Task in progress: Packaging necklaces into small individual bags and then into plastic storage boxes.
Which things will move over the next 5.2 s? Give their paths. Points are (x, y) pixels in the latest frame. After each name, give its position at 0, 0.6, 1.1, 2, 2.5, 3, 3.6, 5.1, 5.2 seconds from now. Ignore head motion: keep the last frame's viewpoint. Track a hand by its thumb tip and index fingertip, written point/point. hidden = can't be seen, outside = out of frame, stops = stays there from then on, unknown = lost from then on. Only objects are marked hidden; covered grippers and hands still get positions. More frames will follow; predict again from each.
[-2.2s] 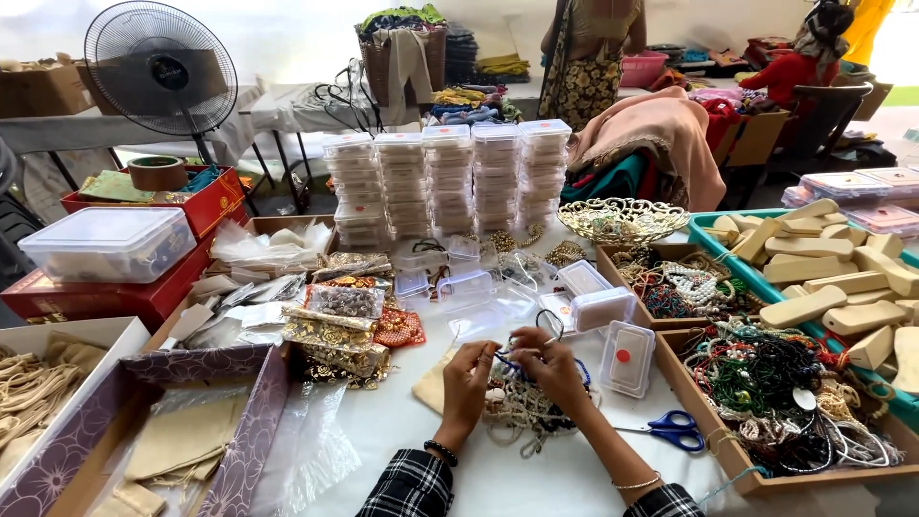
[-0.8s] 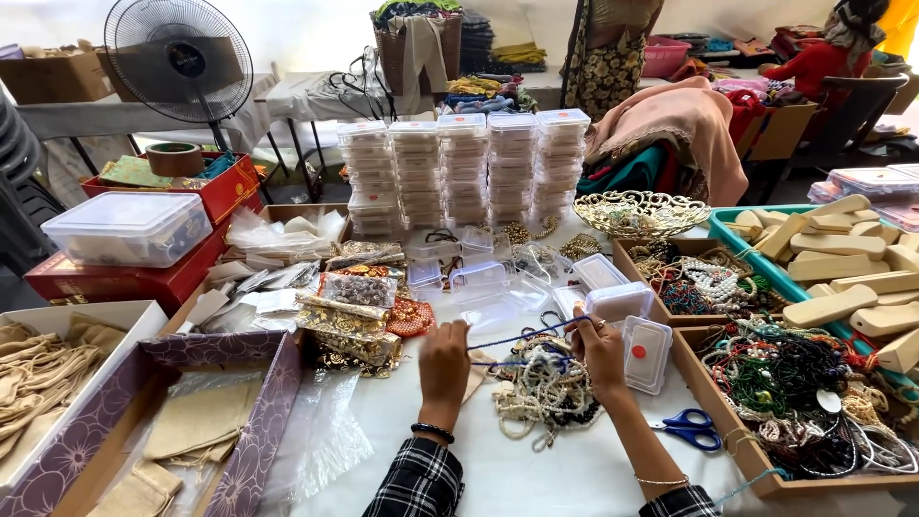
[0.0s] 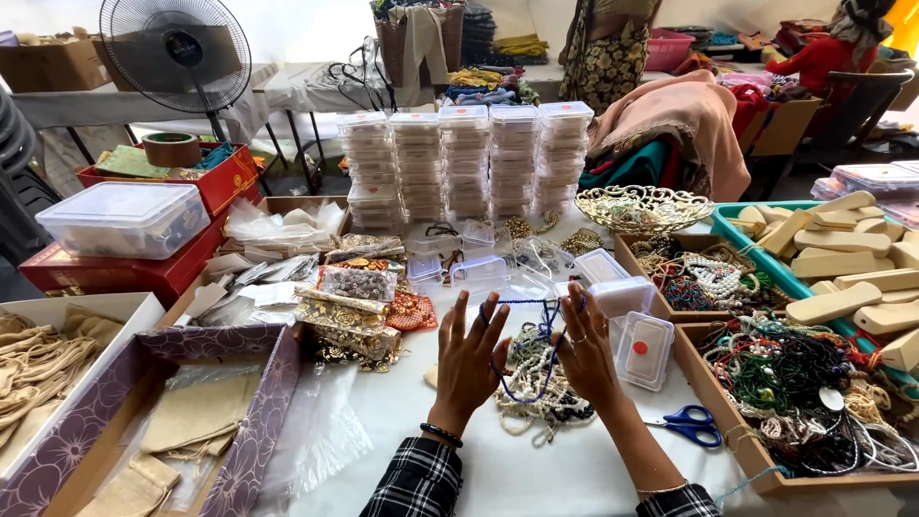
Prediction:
blue bead necklace: (527, 349) (522, 344) (528, 348) (534, 358) (533, 365) (522, 361) (478, 351) (472, 367) (462, 363)
left hand: (510, 342)/(508, 303) (509, 339)/(500, 306) (490, 340)/(497, 306) (512, 342)/(514, 331) (538, 379)/(530, 367) (512, 354)/(512, 346) (439, 321)/(443, 331) (439, 315)/(451, 329) (417, 312)/(430, 322)
right hand: (554, 334)/(563, 295) (545, 332)/(586, 314) (544, 332)/(584, 302) (556, 336)/(554, 308) (535, 351)/(526, 332) (531, 351)/(522, 341) (523, 355)/(533, 311) (532, 350)/(540, 338) (543, 339)/(547, 337)

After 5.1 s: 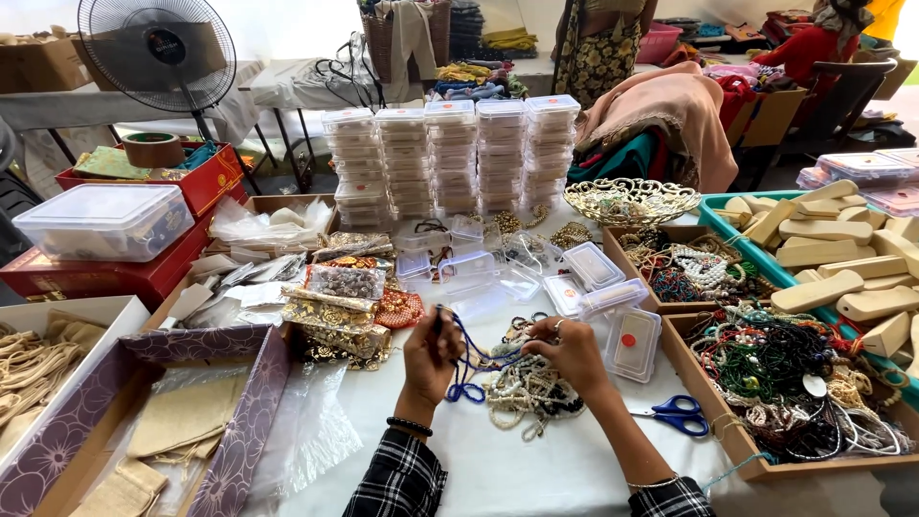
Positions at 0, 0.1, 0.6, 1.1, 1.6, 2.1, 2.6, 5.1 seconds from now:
blue bead necklace: (464, 362) (454, 359) (417, 358) (466, 368) (478, 392) (445, 356) (440, 349) (461, 390)
grey bead necklace: (514, 342) (519, 340) (543, 332) (541, 333) (541, 333) hidden hidden hidden
left hand: (430, 311)/(443, 325) (409, 309)/(422, 318) (335, 328)/(343, 323) (437, 324)/(446, 339) (477, 354)/(496, 368) (368, 310)/(374, 309) (364, 309)/(370, 309) (477, 341)/(487, 358)
right hand: (524, 344)/(532, 331) (535, 333)/(539, 330) (634, 293)/(620, 293) (492, 387)/(487, 350) (491, 419)/(482, 368) (496, 385)/(493, 382) (517, 356)/(515, 340) unknown

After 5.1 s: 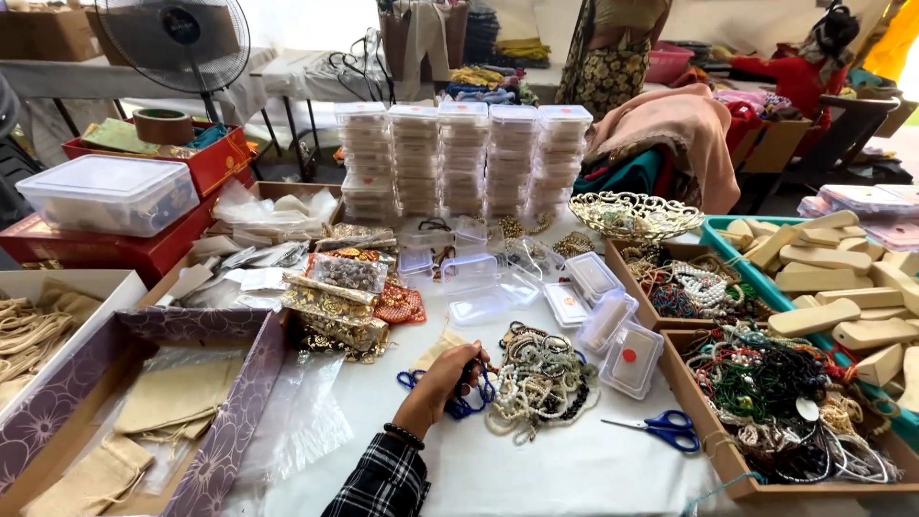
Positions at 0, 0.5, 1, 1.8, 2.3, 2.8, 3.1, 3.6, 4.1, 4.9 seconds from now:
blue bead necklace: (457, 393) (456, 391) (457, 392) (457, 389) (471, 383) (519, 346) (486, 351) (510, 369) (495, 367) (512, 357)
left hand: (476, 345)/(484, 363) (479, 346)/(487, 363) (482, 346)/(490, 363) (471, 332)/(471, 358) (493, 350)/(496, 355) (465, 329)/(481, 334) (437, 316)/(459, 300) (488, 345)/(514, 367) (489, 341)/(504, 349) (503, 351)/(508, 358)

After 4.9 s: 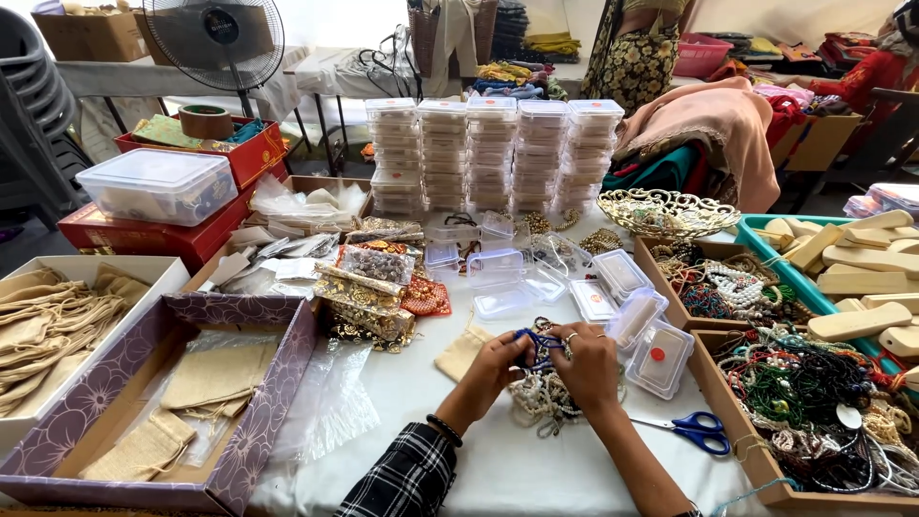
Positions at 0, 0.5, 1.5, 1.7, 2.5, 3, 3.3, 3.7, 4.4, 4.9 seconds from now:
blue bead necklace: (536, 349) (510, 330) (520, 346) (519, 352) (523, 353) (527, 354) (527, 355) (504, 352) (502, 353) (499, 359)
small beige drawstring pouch: (464, 353) (464, 353) (464, 353) (464, 353) (464, 353) (483, 353) (481, 347) (479, 326) stops
left hand: (526, 343)/(532, 350) (488, 325)/(497, 307) (527, 366)/(524, 346) (520, 368)/(518, 348) (519, 365)/(510, 330) (507, 368)/(484, 337) (484, 355)/(482, 346) (492, 366)/(481, 350) (485, 365)/(477, 352) (480, 360)/(477, 349)
right hand: (554, 345)/(552, 333) (541, 338)/(528, 339) (533, 363)/(532, 349) (532, 367)/(530, 339) (527, 363)/(531, 352) (533, 355)/(533, 340) (532, 357)/(535, 342) (509, 354)/(508, 342) (509, 354)/(507, 341) (505, 361)/(501, 349)

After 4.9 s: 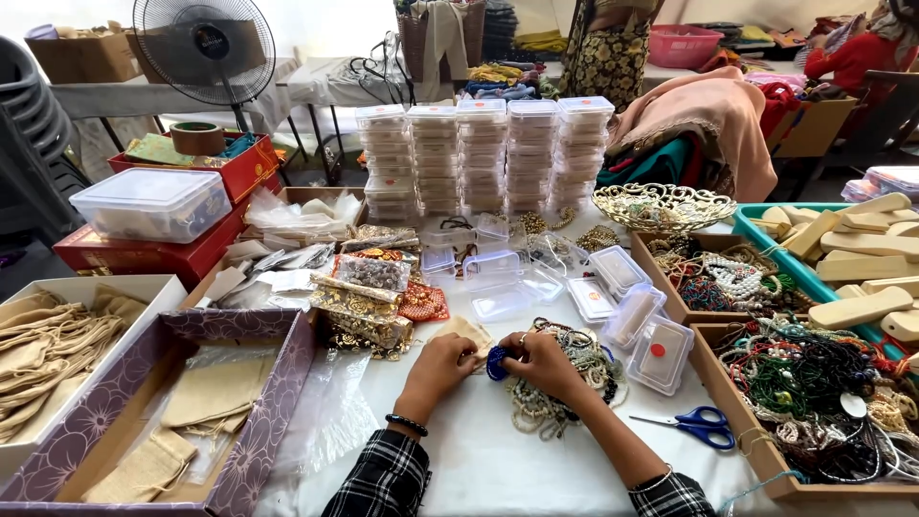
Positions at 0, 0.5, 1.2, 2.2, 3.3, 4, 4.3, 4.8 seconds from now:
small beige drawstring pouch: (464, 339) (480, 355) (488, 367) (486, 370) (485, 373) (486, 368) stops
left hand: (479, 363)/(475, 352) (489, 347)/(487, 345) (485, 347)/(491, 348) (484, 341)/(482, 340) (483, 343)/(482, 343) (484, 341)/(483, 338) (477, 333)/(474, 333) (485, 341)/(484, 340)
right hand: (503, 363)/(499, 351) (508, 350)/(506, 334) (501, 359)/(495, 337) (500, 360)/(498, 355) (494, 369)/(488, 360) (489, 382)/(488, 357) (492, 374)/(488, 356) (495, 360)/(490, 344)

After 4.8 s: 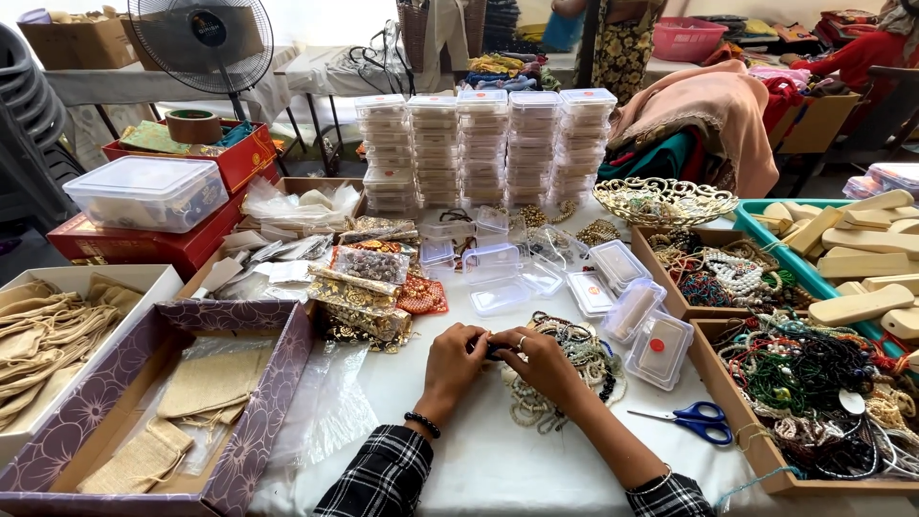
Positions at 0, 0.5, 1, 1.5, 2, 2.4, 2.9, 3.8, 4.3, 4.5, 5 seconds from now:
small beige drawstring pouch: (490, 355) (490, 350) (486, 346) (489, 346) (503, 349) (469, 323) (498, 346) (486, 345) (492, 349) stops
left hand: (487, 335)/(485, 334) (489, 335)/(488, 333) (481, 325)/(480, 326) (488, 326)/(492, 330) (511, 362)/(515, 350) (439, 305)/(468, 301) (495, 333)/(505, 329) (472, 317)/(489, 328) (480, 320)/(495, 333) (493, 326)/(507, 335) (501, 343)/(505, 338)
right hand: (497, 354)/(492, 338) (499, 355)/(495, 347) (491, 366)/(486, 339) (498, 354)/(500, 343) (522, 334)/(524, 327) (505, 337)/(510, 304) (512, 331)/(516, 310) (519, 324)/(517, 319) (510, 334)/(510, 323) (508, 335)/(504, 327) (508, 341)/(500, 328)

